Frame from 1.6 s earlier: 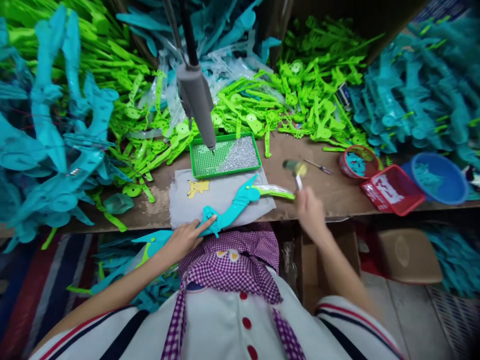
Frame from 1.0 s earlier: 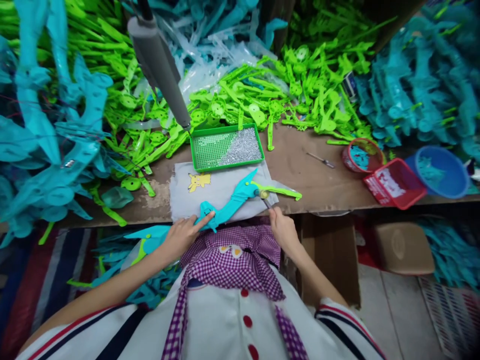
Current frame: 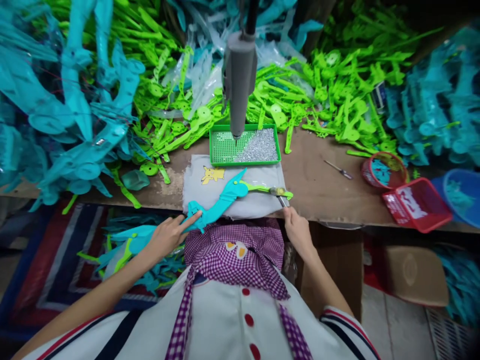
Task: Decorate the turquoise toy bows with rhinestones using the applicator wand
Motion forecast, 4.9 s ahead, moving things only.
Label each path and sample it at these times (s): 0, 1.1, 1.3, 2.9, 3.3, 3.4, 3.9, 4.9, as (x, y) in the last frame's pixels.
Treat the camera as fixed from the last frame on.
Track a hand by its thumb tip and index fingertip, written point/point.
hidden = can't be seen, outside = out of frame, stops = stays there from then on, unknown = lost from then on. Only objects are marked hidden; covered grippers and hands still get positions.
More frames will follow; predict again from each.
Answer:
small hammer with black grip: (283, 202) (287, 195) (259, 189) (228, 201) (267, 122) (296, 115) (309, 119) (297, 127)
turquoise toy bow with green limbs: (196, 217) (286, 175) (286, 175) (281, 179) (282, 174) (284, 179) (290, 166) (268, 183)
left hand: (187, 229)/(199, 214) (235, 199)/(235, 190) (194, 213)/(195, 217) (204, 210)/(207, 220) (199, 213)/(194, 226) (192, 207)/(179, 227) (172, 173)/(161, 191) (140, 199)/(155, 213)
right hand: (288, 209)/(287, 219) (284, 203)/(281, 213) (260, 196)/(261, 204) (231, 207)/(239, 207) (270, 145)/(261, 149) (292, 121)/(293, 125) (300, 101)/(300, 108) (270, 188)/(267, 182)

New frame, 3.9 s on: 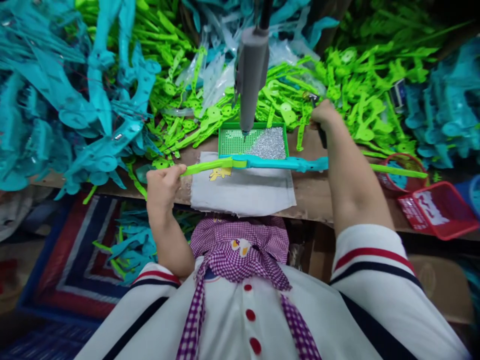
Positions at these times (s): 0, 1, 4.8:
small hammer with black grip: (319, 120) (307, 128) (307, 128)
turquoise toy bow with green limbs: (299, 165) (275, 182) hidden
left hand: (183, 168)/(173, 185) (155, 190)/(167, 204) unknown
right hand: (310, 102)/(310, 109) (277, 187)/(274, 181) (183, 250)/(188, 246)

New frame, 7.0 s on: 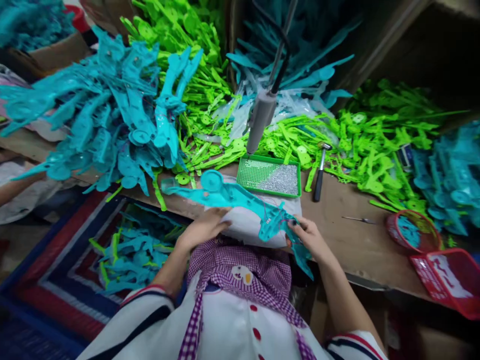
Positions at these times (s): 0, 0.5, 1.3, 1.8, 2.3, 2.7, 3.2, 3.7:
right hand: (285, 222)/(287, 233) (285, 228)/(274, 211) (267, 195)/(272, 176) (281, 190)/(284, 174) (378, 226)/(379, 209) (359, 223)/(357, 220) (282, 222)/(286, 210) (293, 225)/(302, 217)

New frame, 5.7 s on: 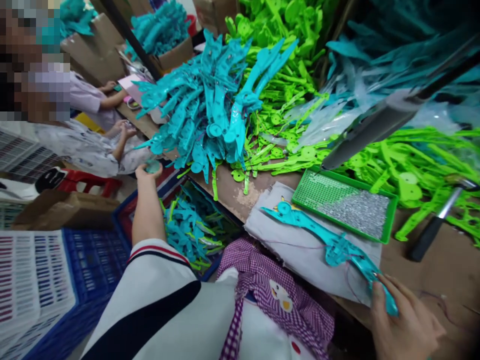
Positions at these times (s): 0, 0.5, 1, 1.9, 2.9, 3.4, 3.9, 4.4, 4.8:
turquoise bow half-shell with wires: (338, 249) (335, 244) (337, 245) (340, 243) (346, 248) (346, 248) (338, 246) (332, 243) (328, 242)
lime green bow limb: hidden hidden hidden hidden (287, 226) (302, 235) (289, 201) (274, 195) (272, 197)
right hand: (375, 286)/(377, 272) (369, 285)/(367, 270) (369, 271)/(369, 264) (325, 238)/(322, 231) (291, 247)/(291, 222) (314, 272)/(310, 259) (289, 225)/(289, 213) (278, 218)/(278, 205) (275, 219)/(273, 204)

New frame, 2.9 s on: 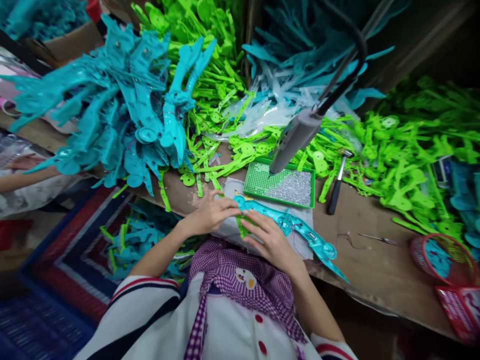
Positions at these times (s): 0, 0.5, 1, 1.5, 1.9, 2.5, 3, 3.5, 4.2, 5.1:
green tray of small silver pieces: (280, 184) (280, 184) (280, 184) (280, 184) (280, 184) (280, 184) (284, 183) (294, 188) (301, 186) (295, 184)
lime green bow limb: (239, 218) (251, 223) (240, 194) (227, 192) (226, 194) (225, 195) (232, 185) stops
left hand: (227, 210)/(244, 211) (239, 177)/(242, 171) (232, 217)/(233, 209) (233, 218)/(231, 215) (233, 220)/(229, 216) (229, 222)/(224, 217) (251, 188)/(252, 186) (260, 187)/(262, 185) (259, 187)/(261, 186) (263, 180)/(264, 177)
right hand: (246, 236)/(238, 215) (267, 251)/(263, 241) (245, 215)/(243, 205) (236, 212)/(233, 200) (233, 214)/(229, 200) (244, 215)/(240, 203) (318, 197)/(316, 200) (327, 201)/(326, 204) (347, 199)/(345, 203) (331, 199)/(327, 204)

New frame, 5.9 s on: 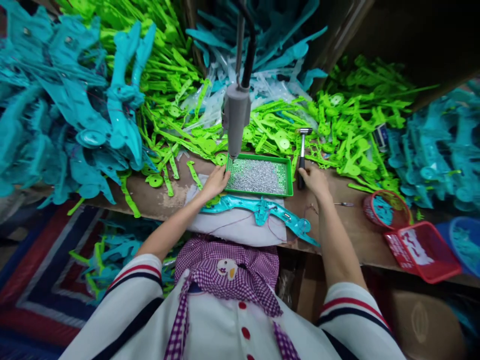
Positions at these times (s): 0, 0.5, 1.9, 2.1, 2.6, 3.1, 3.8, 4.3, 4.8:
small hammer with black grip: (302, 157) (305, 165) (263, 181) (263, 172) (264, 181) (280, 188) (259, 182) (265, 172) (276, 188)
left hand: (229, 171)/(230, 169) (231, 169)/(230, 165) (232, 167)/(229, 159) stops
right hand: (300, 168)/(303, 171) (313, 179)/(311, 182) (275, 188)/(273, 182) (273, 180)/(274, 175) (275, 188)/(275, 183) (294, 197)/(294, 190) (269, 188)/(269, 183) (275, 179)/(276, 173) (288, 195)/(287, 188)

